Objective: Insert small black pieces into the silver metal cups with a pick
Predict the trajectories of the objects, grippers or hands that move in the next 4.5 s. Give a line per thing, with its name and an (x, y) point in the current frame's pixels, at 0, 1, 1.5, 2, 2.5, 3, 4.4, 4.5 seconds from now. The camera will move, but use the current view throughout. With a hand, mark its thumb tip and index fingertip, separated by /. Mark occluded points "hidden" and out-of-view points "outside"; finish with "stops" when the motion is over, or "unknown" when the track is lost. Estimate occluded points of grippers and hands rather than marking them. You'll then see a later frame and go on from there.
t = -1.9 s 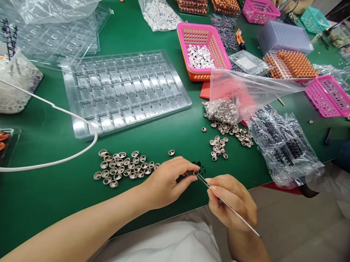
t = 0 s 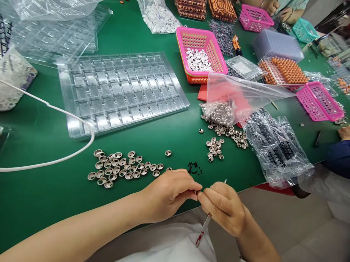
metal tweezers: (211, 214) (211, 223) (213, 221) (212, 224) (212, 222) (208, 209) (209, 219) (209, 219)
left hand: (199, 193)/(206, 192) (200, 198)/(207, 199) (200, 199)/(206, 196) (199, 199)/(207, 198) (197, 197)/(203, 197) (197, 189)/(200, 187) (196, 194)/(204, 197) (197, 194)/(204, 196)
right hand: (210, 206)/(196, 199) (207, 209)/(197, 207) (215, 213)/(198, 204) (214, 216)/(197, 206) (209, 211)/(197, 205) (206, 200)/(196, 196) (208, 211)/(197, 202) (210, 211)/(197, 203)

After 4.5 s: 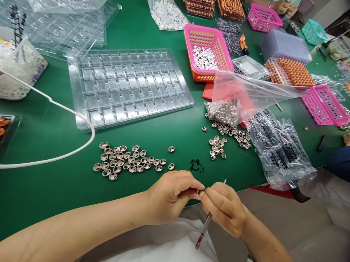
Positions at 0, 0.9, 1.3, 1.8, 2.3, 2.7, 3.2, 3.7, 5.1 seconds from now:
metal tweezers: (210, 215) (211, 209) (212, 207) (217, 204) (217, 206) (215, 212) (214, 217) (216, 221) (217, 221)
left hand: (199, 190)/(206, 192) (200, 186)/(205, 187) (200, 188)/(205, 186) (201, 190)/(204, 185) (202, 193)/(205, 190) (203, 197)/(208, 194) (203, 196)/(208, 197) (205, 200)/(210, 200) (205, 200)/(210, 198)
right hand: (212, 208)/(199, 199) (211, 200)/(198, 193) (209, 197)/(200, 192) (207, 190)/(206, 190) (208, 197)/(203, 194) (213, 206)/(201, 200) (216, 212)/(200, 201) (218, 215)/(202, 203) (219, 215)/(203, 202)

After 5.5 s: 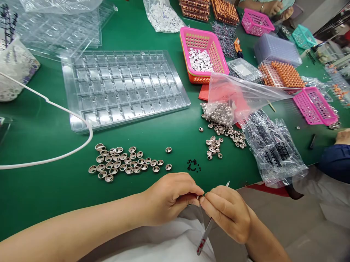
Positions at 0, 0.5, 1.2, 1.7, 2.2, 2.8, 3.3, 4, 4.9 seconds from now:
metal tweezers: (212, 219) (215, 213) (246, 184) (244, 187) (234, 199) (232, 198) (232, 203) (231, 208) (232, 209)
silver metal cup: (200, 197) (200, 193) (196, 179) stops
left hand: (200, 199)/(205, 199) (199, 196)/(204, 192) (194, 183)/(199, 179) stops
right hand: (219, 219)/(198, 203) (208, 202)/(203, 195) (239, 181)/(228, 177) (225, 182)/(224, 178) (213, 195)/(216, 189) (212, 193)/(213, 189) (211, 194)/(213, 192) stops

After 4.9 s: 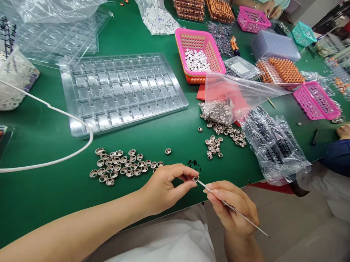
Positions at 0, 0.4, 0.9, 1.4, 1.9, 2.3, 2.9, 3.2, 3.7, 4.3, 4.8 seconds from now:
metal tweezers: (232, 208) (232, 210) (232, 209) (232, 209) (229, 215) (228, 209) (228, 195) (229, 197) (232, 199) (245, 212) (217, 211)
silver metal cup: (195, 179) (195, 179) (196, 179) (196, 179) (195, 178) (195, 178) (195, 180) (195, 180) (195, 179) (197, 181) (198, 187)
left hand: (194, 182)/(198, 177) (193, 182)/(198, 177) (194, 181)/(199, 177) (193, 182)/(199, 178) (194, 181)/(199, 178) (193, 181)/(198, 179) (193, 182)/(199, 179) (193, 182)/(198, 179) (194, 183)/(198, 178) (196, 184)/(200, 180) (198, 188)/(203, 187)
right hand: (213, 195)/(215, 193) (213, 197)/(215, 195) (212, 197)/(215, 194) (212, 196)/(215, 195) (209, 201)/(210, 199) (211, 196)/(212, 194) (210, 187)/(210, 185) (209, 188)/(209, 186) (211, 190)/(211, 187) (227, 195)/(221, 190) (205, 192)/(198, 192)

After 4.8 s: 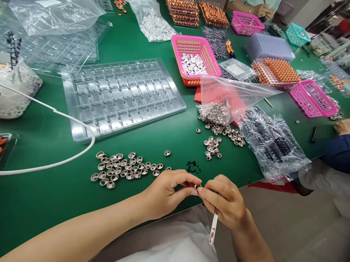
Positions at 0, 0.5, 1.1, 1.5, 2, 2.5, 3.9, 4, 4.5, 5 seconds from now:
metal tweezers: (217, 211) (214, 211) (225, 214) (238, 210) (235, 183) (237, 200) (225, 200) (225, 201) (230, 202) (228, 201)
silver metal cup: (197, 187) (198, 188) (198, 188) (198, 188) (196, 183) (192, 177) (191, 175) (191, 175) (193, 178) (193, 178)
left hand: (197, 189)/(202, 188) (198, 191)/(202, 189) (198, 192)/(203, 188) (198, 193)/(203, 188) (196, 187)/(197, 183) (191, 180)/(194, 177) (190, 177)/(193, 176) (190, 177)/(193, 176) (191, 180)/(198, 176) (191, 181)/(198, 177)
right hand: (204, 193)/(197, 192) (203, 195)/(200, 195) (209, 195)/(206, 193) (222, 193)/(216, 186) (221, 180)/(217, 178) (217, 196)/(221, 189) (206, 189)/(208, 186) (206, 190)/(209, 186) (210, 194)/(211, 189) (208, 193)/(207, 188)

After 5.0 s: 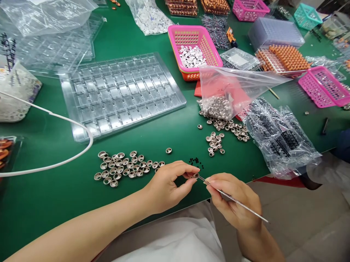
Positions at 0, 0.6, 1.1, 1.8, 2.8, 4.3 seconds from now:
metal tweezers: (232, 199) (232, 201) (232, 202) (232, 198) (233, 206) (231, 204)

